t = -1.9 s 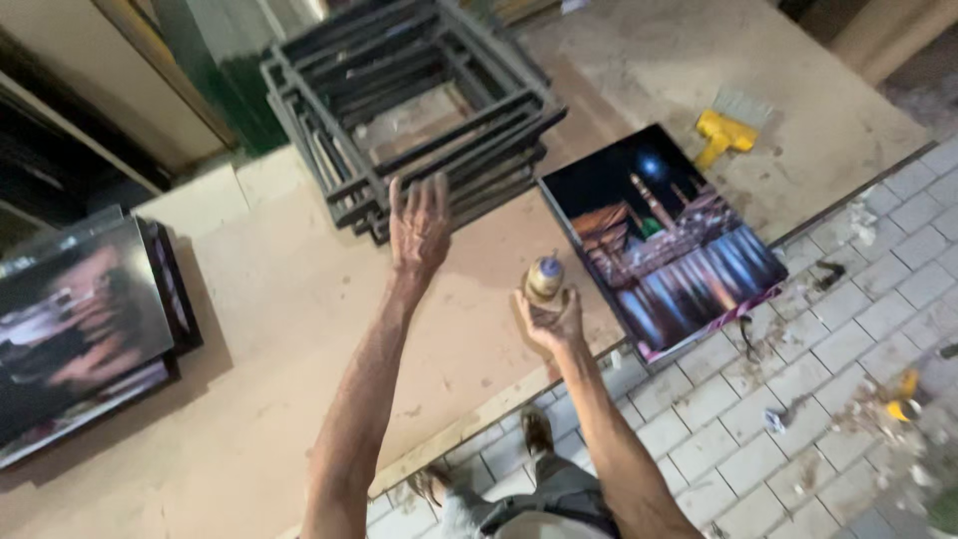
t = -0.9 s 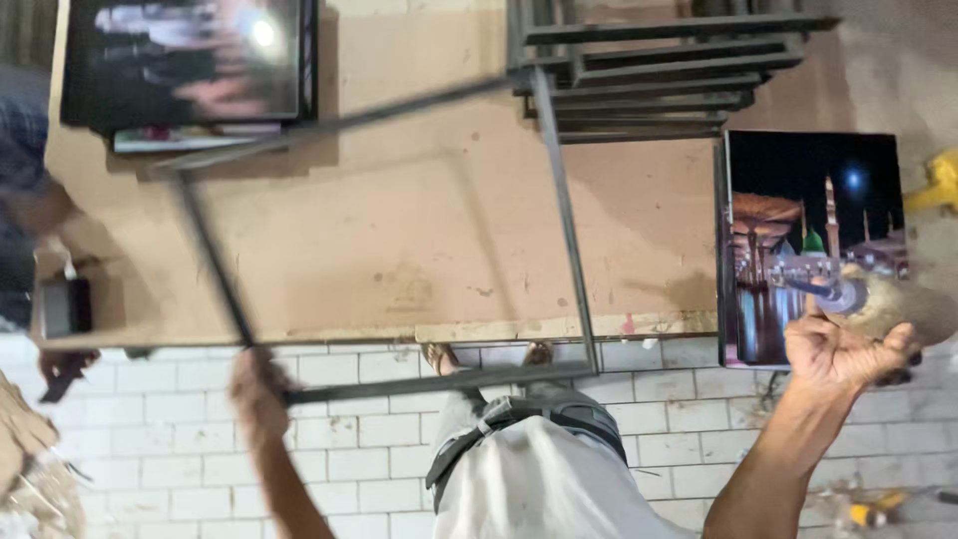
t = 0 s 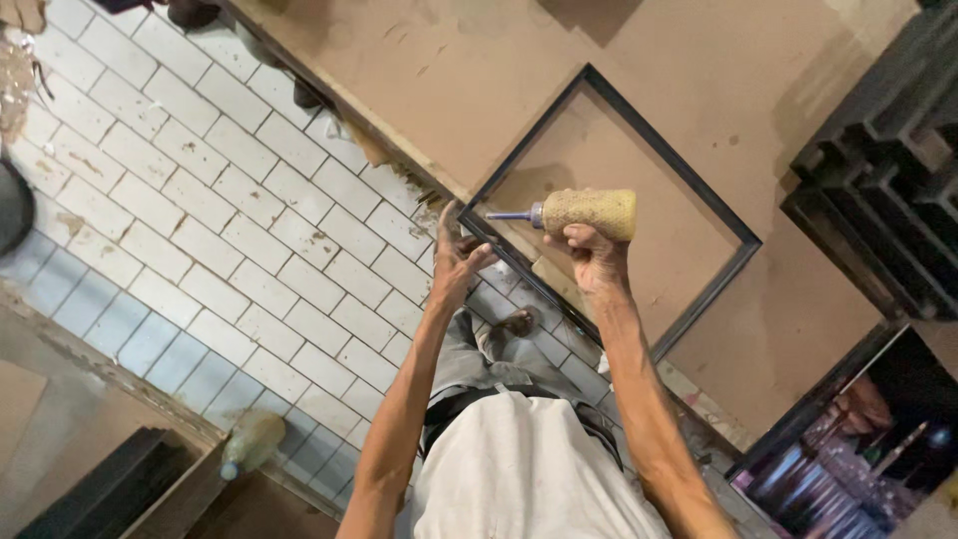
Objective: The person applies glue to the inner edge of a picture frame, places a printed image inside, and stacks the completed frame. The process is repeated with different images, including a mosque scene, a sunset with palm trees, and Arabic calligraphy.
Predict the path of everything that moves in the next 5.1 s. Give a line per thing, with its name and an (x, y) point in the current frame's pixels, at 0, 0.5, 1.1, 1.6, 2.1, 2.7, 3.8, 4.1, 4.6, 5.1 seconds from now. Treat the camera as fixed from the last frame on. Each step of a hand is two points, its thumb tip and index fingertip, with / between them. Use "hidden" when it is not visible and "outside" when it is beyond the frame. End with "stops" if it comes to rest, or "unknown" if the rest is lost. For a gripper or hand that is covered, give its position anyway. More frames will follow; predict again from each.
glue bottle with blue nozzle: (584, 213) (546, 217) (597, 162) (650, 83) (692, 187) (773, 279) (640, 359) (587, 257) (508, 158) (663, 324)
black picture frame: (611, 217) (603, 220) (604, 219) (601, 229) (602, 231) (594, 236) (599, 229) (611, 226) (608, 226) (593, 228)
left hand: (491, 243)/(453, 200) (489, 252)/(464, 211) (489, 248)/(466, 206) (488, 248)/(463, 206) (485, 248)/(458, 212) (489, 245)/(490, 223) (486, 248)/(485, 229) (477, 235)/(486, 228) (429, 223)/(486, 229) (477, 242)/(478, 233)
right hand: (571, 225)/(581, 194) (532, 235)/(549, 194) (575, 170)/(590, 147) (618, 83)/(648, 57) (667, 183)/(715, 157) (757, 273)/(807, 254) (628, 380)/(648, 342) (570, 285)/(585, 237) (484, 182)/(499, 155) (644, 340)/(657, 312)

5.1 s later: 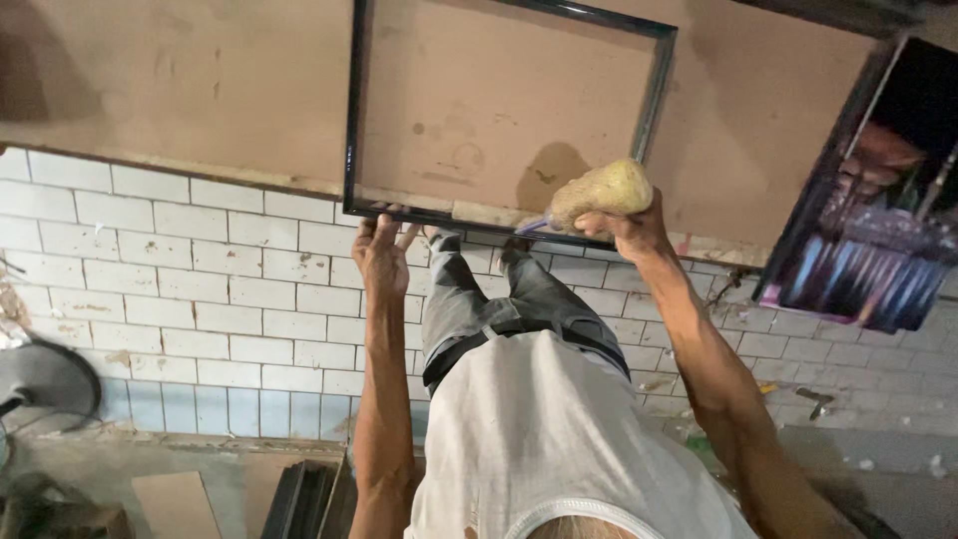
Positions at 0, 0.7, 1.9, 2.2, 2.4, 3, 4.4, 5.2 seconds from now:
glue bottle with blue nozzle: (602, 195) (718, 159) (750, 130) stops
mosque night scene print: (876, 195) (876, 195) (911, 198) (900, 200) (906, 194) (892, 197) (896, 201) (894, 209)
left hand: (384, 213)/(381, 203) (350, 227)/(356, 225) (770, 293)/(797, 300) (780, 292)/(799, 292) (837, 323)/(858, 314) (762, 293)/(783, 290) (829, 298)/(863, 239) (833, 304)/(869, 240)
right hand: (584, 225)/(588, 188) (756, 146)/(717, 137) (932, 343)/outside (923, 341)/(949, 326) (910, 338)/(913, 329) (908, 337)/(927, 323) (937, 34)/outside (940, 43)/outside

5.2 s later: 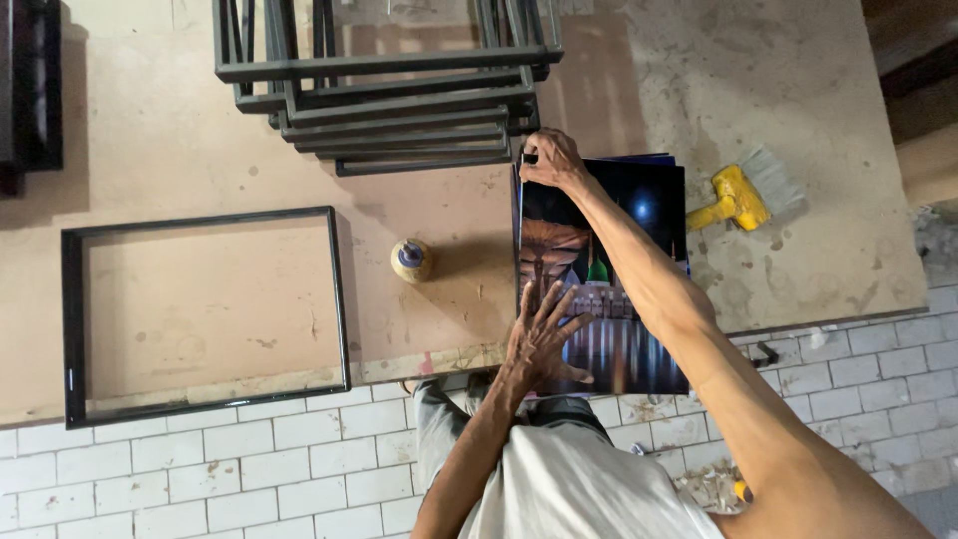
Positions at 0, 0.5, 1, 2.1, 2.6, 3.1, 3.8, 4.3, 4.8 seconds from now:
mosque night scene print: (605, 279) (604, 287) (603, 284) (617, 297) (596, 290) (600, 290) (664, 243) (524, 298) (151, 389)
left hand: (590, 382)/(588, 313) (592, 388)/(592, 320) (589, 390)/(592, 323) (611, 390)/(608, 327) (623, 375)/(630, 299) (625, 373)/(634, 300) (517, 373)/(504, 347) (304, 443)/(331, 415) (23, 509)/(33, 496)
right hand: (510, 166)/(517, 143) (513, 166)/(527, 150) (509, 161)/(524, 146) (703, 172)/(727, 183) (687, 169)/(707, 179) (690, 166)/(719, 184) (839, 118)/(844, 113) (814, 301)/(772, 281) (365, 372)/(352, 333)

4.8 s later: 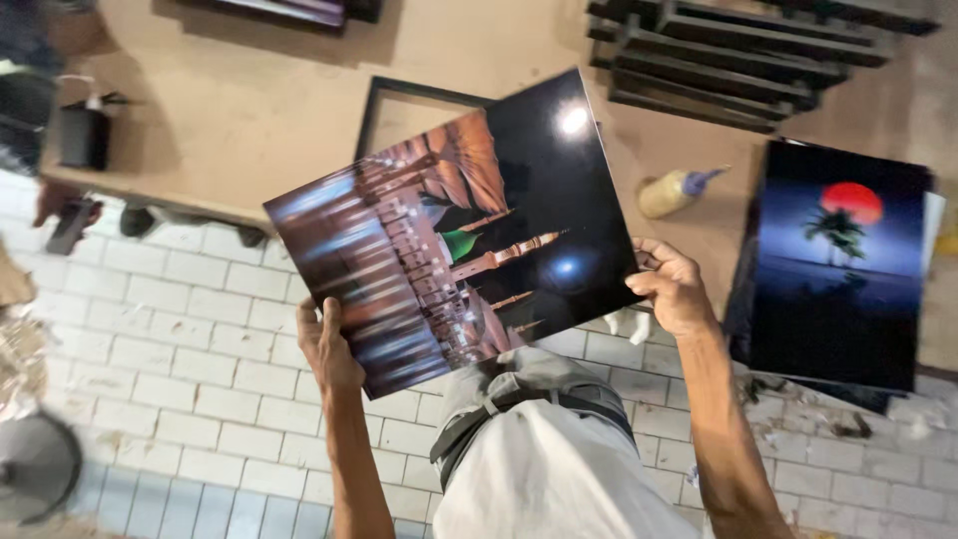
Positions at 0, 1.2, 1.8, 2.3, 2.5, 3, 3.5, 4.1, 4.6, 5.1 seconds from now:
black picture frame: (449, 150) (449, 150) (475, 202) (477, 198) (481, 199) (484, 200) (479, 196) (481, 198) (483, 200) (468, 189)
mosque night scene print: (454, 235) (482, 193) (471, 199) (475, 195) (479, 194) (482, 196) (477, 193) (479, 195) (481, 197) (467, 186)
left hand: (331, 300)/(332, 294) (395, 180)/(364, 146) (399, 191)/(363, 153) (409, 193)/(363, 149) (390, 203)/(346, 167) (356, 255)/(357, 237) (373, 242)/(355, 195) (462, 286)/(480, 243) (402, 190)/(374, 156) (409, 282)/(381, 266)
right hand: (636, 283)/(629, 245) (562, 253)/(588, 230) (560, 264)/(589, 241) (558, 261)/(598, 236) (566, 279)/(602, 260) (582, 303)/(600, 287) (573, 266)/(607, 247) (500, 144)/(511, 89) (560, 197)/(607, 170) (525, 121)/(545, 67)

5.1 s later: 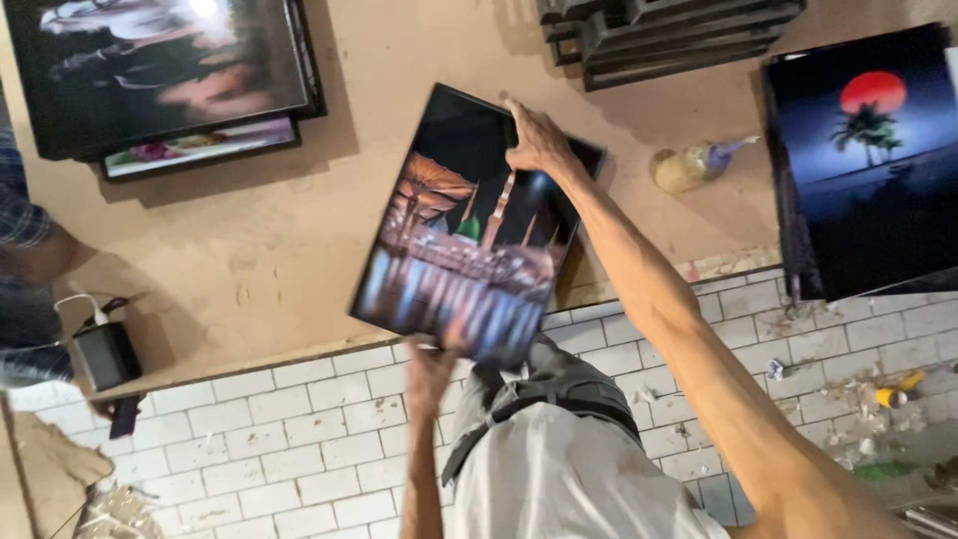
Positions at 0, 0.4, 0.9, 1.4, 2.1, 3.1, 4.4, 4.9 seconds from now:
black picture frame: (476, 228) (489, 221) (494, 236) (507, 242) (342, 138) (170, 26) (170, 31) (153, 27)
mosque night scene print: (476, 228) (489, 221) (494, 236) (508, 242) (343, 138) (170, 26) (170, 31) (152, 27)
left hand: (460, 341)/(427, 335) (392, 316)/(367, 307) (441, 353)/(420, 337) (451, 332)/(427, 317) (290, 273)/(275, 261) (81, 152)/(66, 151) (113, 161)/(121, 154) (89, 151)/(105, 138)
right hand: (509, 145)/(507, 83) (576, 234)/(594, 214) (576, 311)/(606, 279) (579, 300)/(592, 283) (435, 207)/(443, 186) (345, 90)/(363, 76) (313, 132)/(334, 107) (298, 123)/(319, 96)

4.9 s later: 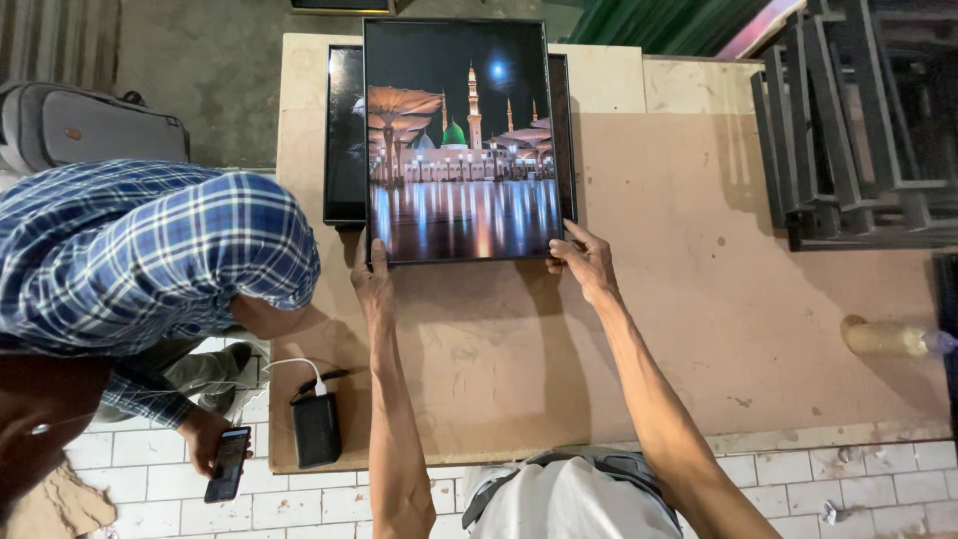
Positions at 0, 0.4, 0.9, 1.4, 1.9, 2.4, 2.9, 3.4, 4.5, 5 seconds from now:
glue bottle with blue nozzle: (889, 338) (889, 338) (889, 338) (889, 338) (918, 357) outside (955, 421) (738, 376) (648, 408) (649, 340)
black picture frame: (916, 97) (916, 97) (916, 97) (916, 97) outside (810, 321) (712, 371) (705, 363) (687, 366) (681, 361)
left hand: (377, 235)/(372, 219) (391, 289)/(374, 279) (693, 317)/(699, 312) (866, 181)/(899, 149) (949, 190)/outside (719, 267)/(711, 252) (572, 381)/(544, 367) (608, 437)/(576, 425) (598, 447)/(565, 434) (600, 447)/(574, 440)
right hand: (550, 239)/(558, 215) (635, 278)/(628, 269) (837, 343)/(780, 316) (910, 356)/(857, 320) outside/(901, 329) outside (937, 430)/(924, 385) (739, 399)/(714, 351) (646, 434)/(634, 384) (641, 360)/(638, 320)

